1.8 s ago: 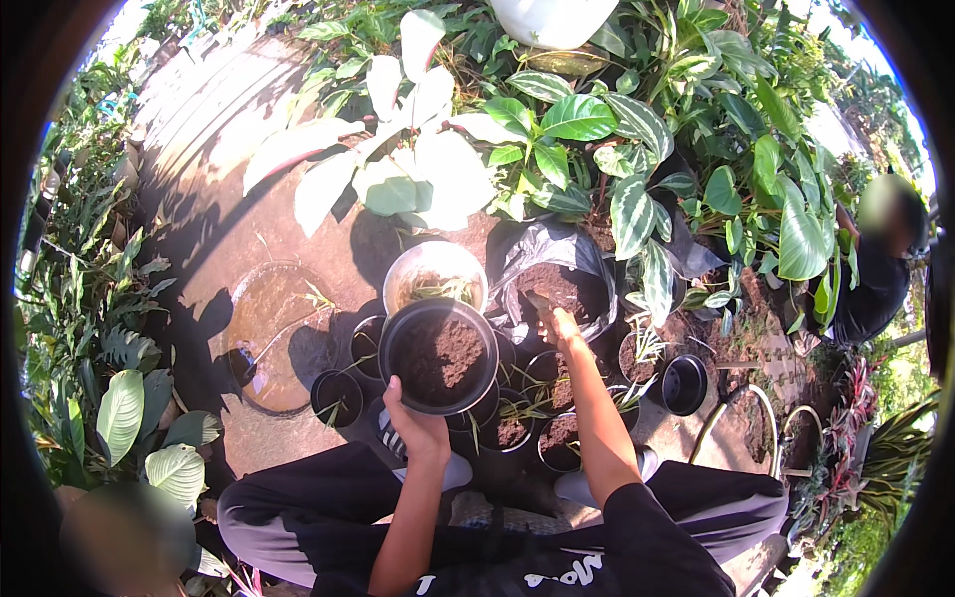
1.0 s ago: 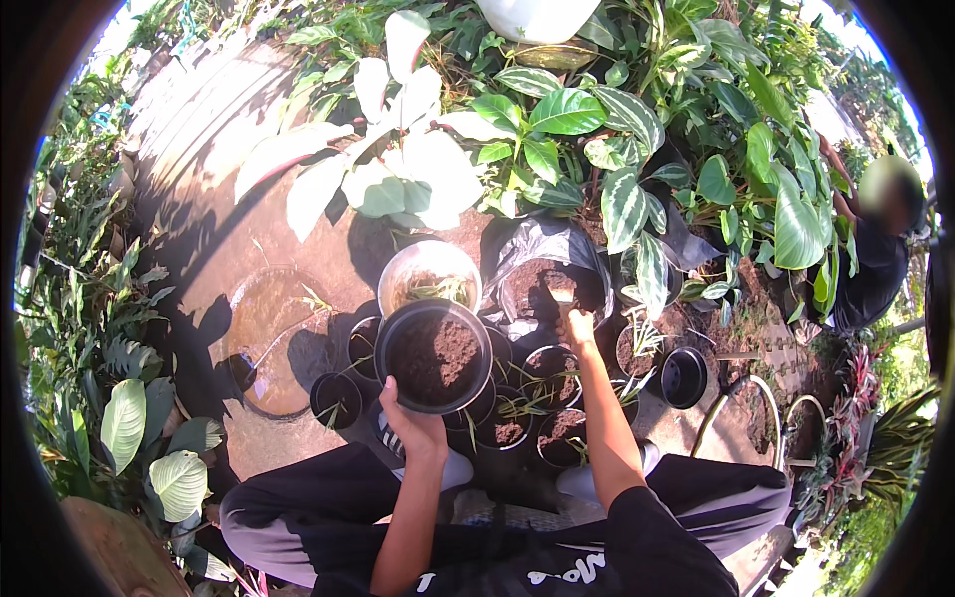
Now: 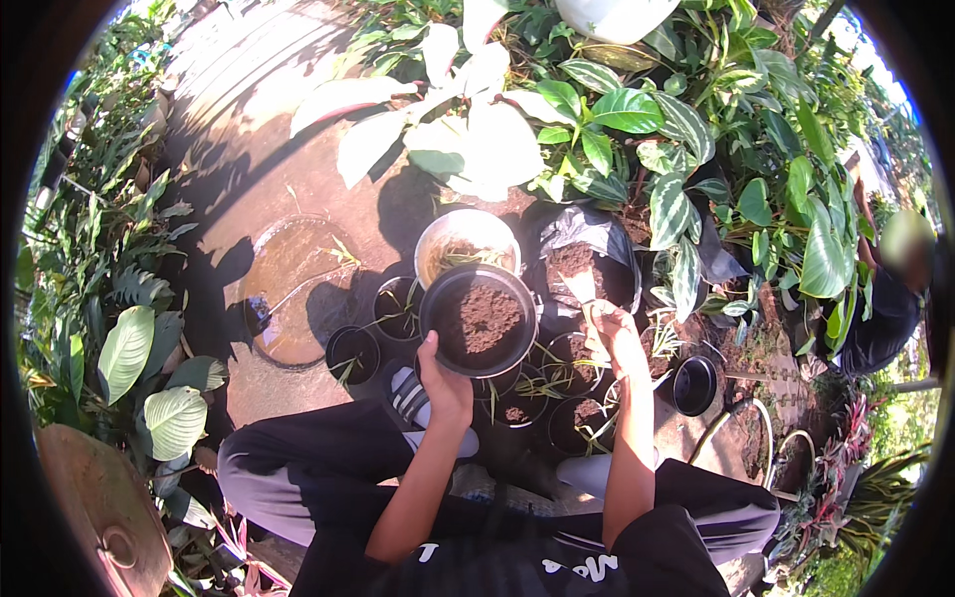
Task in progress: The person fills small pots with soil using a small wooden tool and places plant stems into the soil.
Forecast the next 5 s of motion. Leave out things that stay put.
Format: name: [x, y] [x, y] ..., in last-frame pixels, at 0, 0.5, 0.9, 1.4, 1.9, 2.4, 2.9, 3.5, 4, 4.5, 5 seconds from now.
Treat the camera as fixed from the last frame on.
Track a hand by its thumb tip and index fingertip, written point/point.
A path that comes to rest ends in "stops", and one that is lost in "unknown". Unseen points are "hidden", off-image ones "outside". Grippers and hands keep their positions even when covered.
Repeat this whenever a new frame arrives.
black plastic pot with soil: [477, 319] [489, 323] [502, 332] [506, 334] [508, 339] [503, 337] [441, 312] [449, 322] [450, 323] [463, 321] [452, 320]
small wooden-handled scraper: [583, 294] [548, 313] [525, 351] [545, 320] [557, 349] [542, 336] [604, 305] [573, 280] [557, 267] [564, 272] [580, 294]
left hand: [428, 334]/[451, 316] [437, 335]/[459, 317] [447, 337]/[472, 320] [456, 341]/[474, 322] [460, 343]/[472, 322] [451, 340]/[472, 322] [395, 336]/[414, 314] [400, 345]/[418, 323] [403, 343]/[421, 324] [414, 337]/[434, 317] [406, 341]/[427, 320]
right hand: [595, 312]/[589, 311] [581, 347]/[571, 322] [567, 378]/[547, 349] [589, 364]/[572, 334] [599, 386]/[587, 356] [582, 367]/[568, 339] [618, 321]/[612, 329] [568, 261]/[576, 256] [567, 270]/[572, 265] [569, 272]/[578, 271] [596, 290]/[599, 295]

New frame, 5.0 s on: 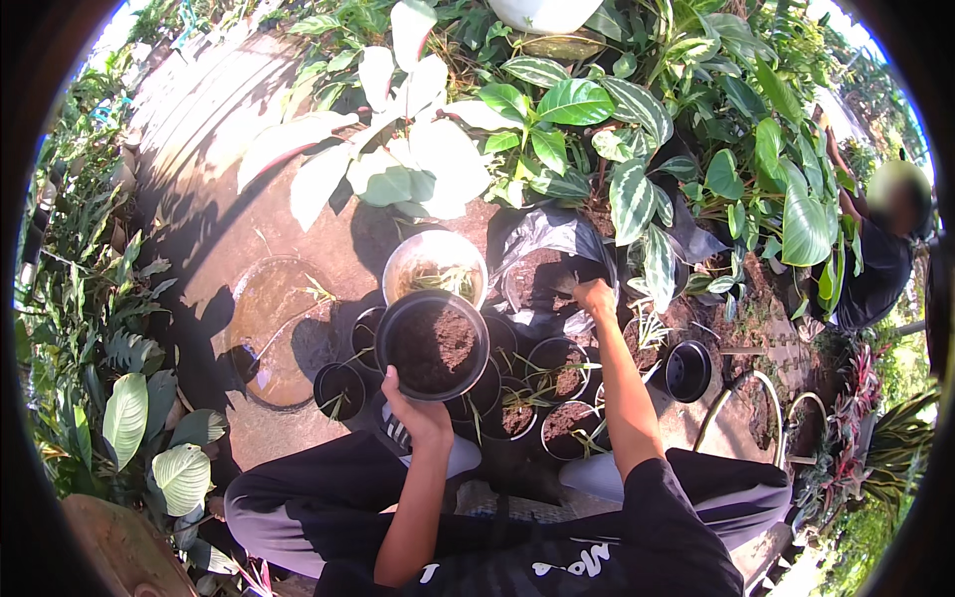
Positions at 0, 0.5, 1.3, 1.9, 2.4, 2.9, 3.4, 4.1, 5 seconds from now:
small wooden-handled scraper: [567, 294] [583, 298] [563, 277] [557, 291] [562, 291] [581, 293] [577, 301] [586, 290] [607, 280]
right hand: [582, 288]/[587, 293] [578, 308]/[578, 306] [556, 288]/[571, 281] [564, 288]/[575, 278] [572, 291]/[579, 285] [589, 299]/[585, 305] [590, 310]/[583, 310] [591, 294]/[583, 289] [600, 289]/[601, 278]

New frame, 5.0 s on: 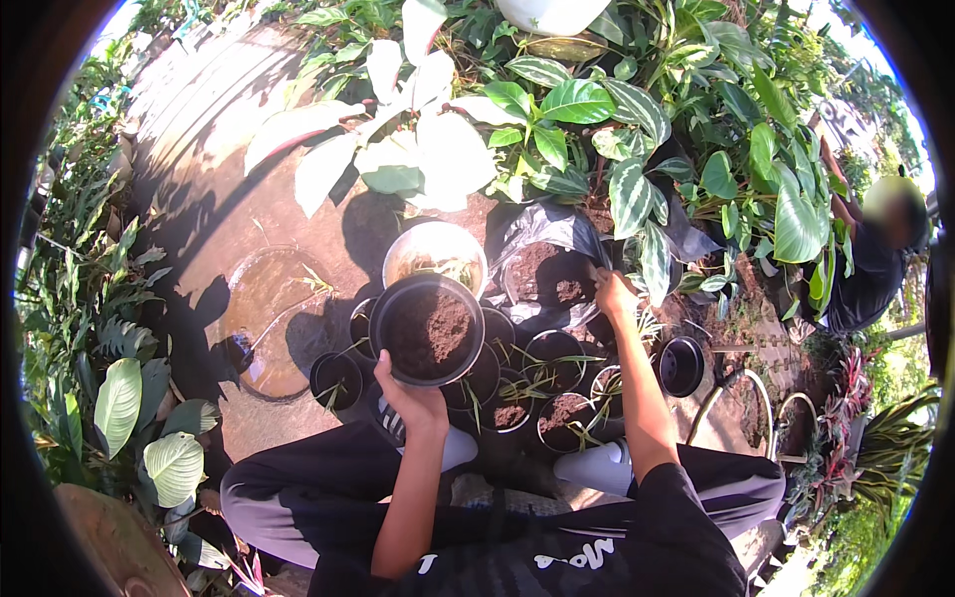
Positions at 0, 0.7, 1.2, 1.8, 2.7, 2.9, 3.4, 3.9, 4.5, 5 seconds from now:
black plastic pot with soil: [427, 330] [436, 327] [443, 324] [430, 331] [429, 332] [439, 330] [448, 329] [455, 330] [435, 324] [435, 328]
small wooden-handled scraper: [597, 276] [602, 302] [599, 295] [564, 280] [562, 279] [570, 289] [550, 286] [497, 306] [566, 277] [576, 275]
right hand: [590, 285]/[592, 274] [607, 300]/[609, 301] [598, 302]/[598, 305] [564, 287]/[572, 292] [569, 285]/[567, 279] [574, 297]/[571, 291] [554, 311]/[561, 288] [526, 342]/[524, 327] [574, 280]/[575, 278] [574, 270]/[579, 268]

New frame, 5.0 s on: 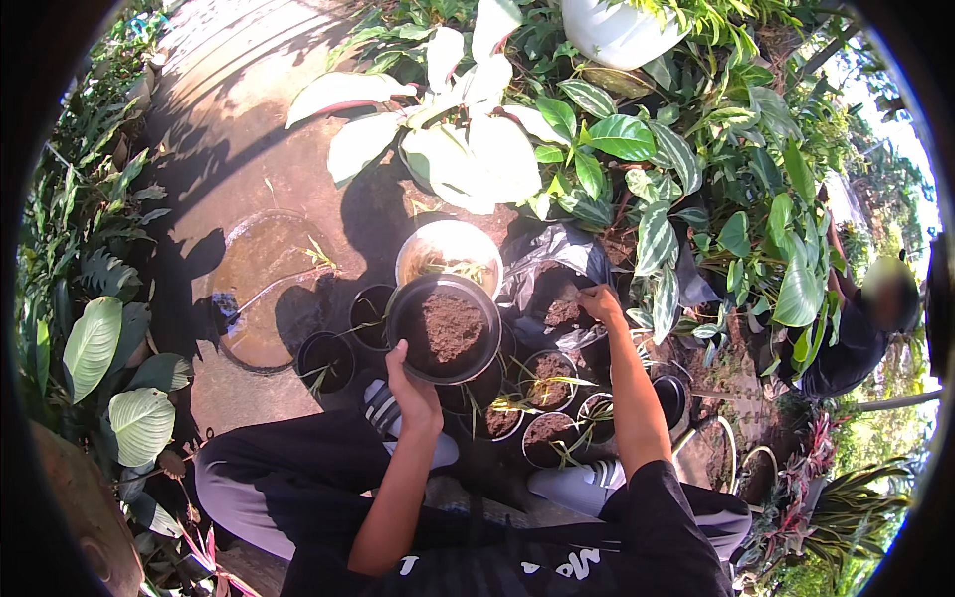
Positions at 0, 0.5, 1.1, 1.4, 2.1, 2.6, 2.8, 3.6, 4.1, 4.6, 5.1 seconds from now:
small wooden-handled scraper: [575, 298] [542, 285] [537, 294] [568, 288] [561, 307] [545, 301] [554, 304] [583, 310] [572, 321] [569, 315] [553, 303]
right hand: [574, 294]/[578, 292] [546, 298]/[547, 284] [546, 299]/[548, 292] [564, 299]/[568, 293] [571, 319]/[575, 306] [548, 314]/[552, 303] [557, 315]/[562, 303] [588, 318]/[588, 324] [575, 323]/[576, 322] [567, 318]/[572, 316] [551, 305]/[553, 302]

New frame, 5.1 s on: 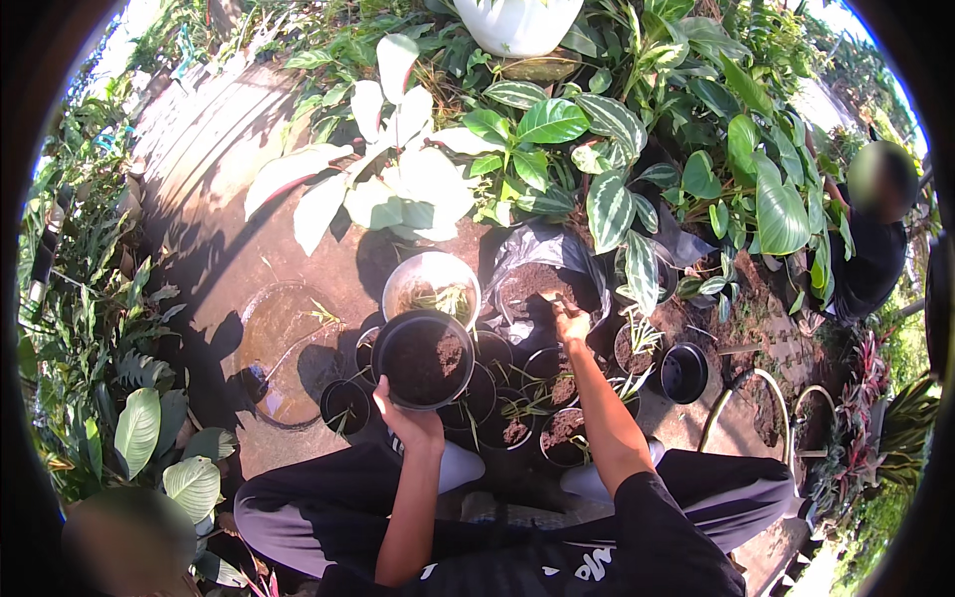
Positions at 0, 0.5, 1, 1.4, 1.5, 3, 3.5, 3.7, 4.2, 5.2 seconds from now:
black plastic pot with soil: [424, 360] [427, 362] [428, 363] [440, 360] [446, 359] [487, 371] [479, 365] [478, 366] [464, 364] [398, 353]
small wooden-handled scraper: [555, 301] [546, 290] [545, 293] [552, 304] [548, 304] [497, 353] [502, 373] [506, 369] [485, 361] [603, 289]
left hand: [382, 381]/[402, 360] [385, 382]/[405, 361] [387, 384]/[407, 363] [397, 380]/[418, 358] [401, 378]/[424, 357] [441, 376]/[462, 361] [432, 375]/[453, 358] [428, 375]/[451, 356] [418, 375]/[440, 353] [360, 385]/[375, 358]
right hand: [553, 304]/[555, 300] [549, 302]/[549, 289] [550, 302]/[552, 289] [561, 316]/[561, 300] [559, 320]/[561, 300] [546, 377]/[528, 354] [557, 394]/[535, 370] [563, 388]/[542, 366] [525, 387]/[507, 361] [625, 313]/[622, 298]

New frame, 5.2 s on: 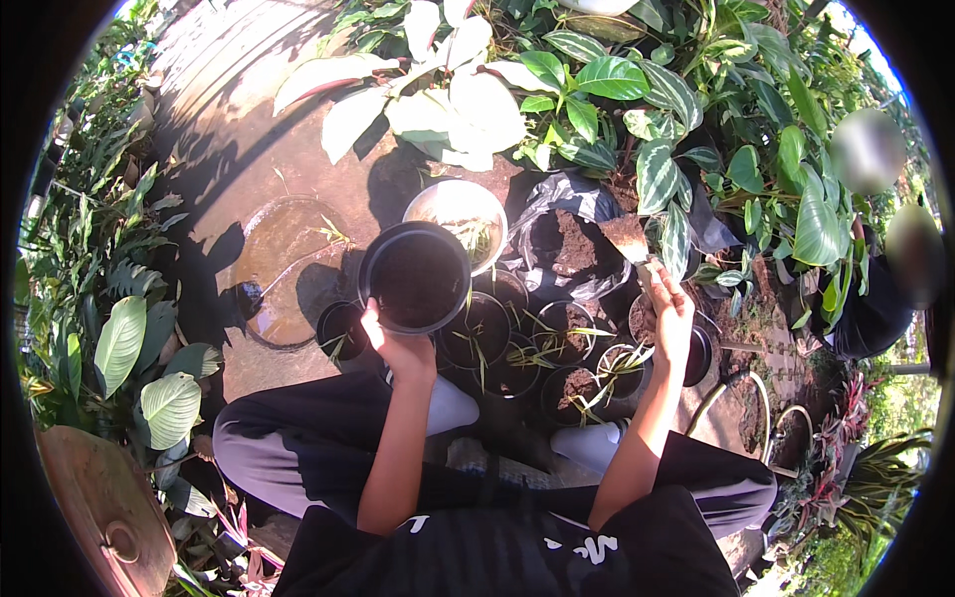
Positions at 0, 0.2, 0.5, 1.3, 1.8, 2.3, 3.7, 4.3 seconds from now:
black plastic pot with soil: [415, 278] [395, 273] [398, 278] [425, 286] [421, 293] [431, 288] hidden [438, 289]
small wooden-handled scraper: [636, 251] [618, 263] [585, 278] [596, 253] [583, 249] [574, 258] [560, 253] [558, 242]
left hand: [368, 306]/[389, 280] [351, 310]/[369, 281] [356, 311]/[382, 285] [378, 309]/[398, 285] [373, 318]/[393, 295] [382, 312]/[402, 289] unknown
right hand: [654, 280]/[652, 264] [635, 284]/[634, 273] [592, 283]/[594, 281] [599, 259]/[602, 259] [587, 257]/[589, 255] [573, 257]/[575, 255] [552, 269]/[567, 269] [547, 260]/[566, 259]

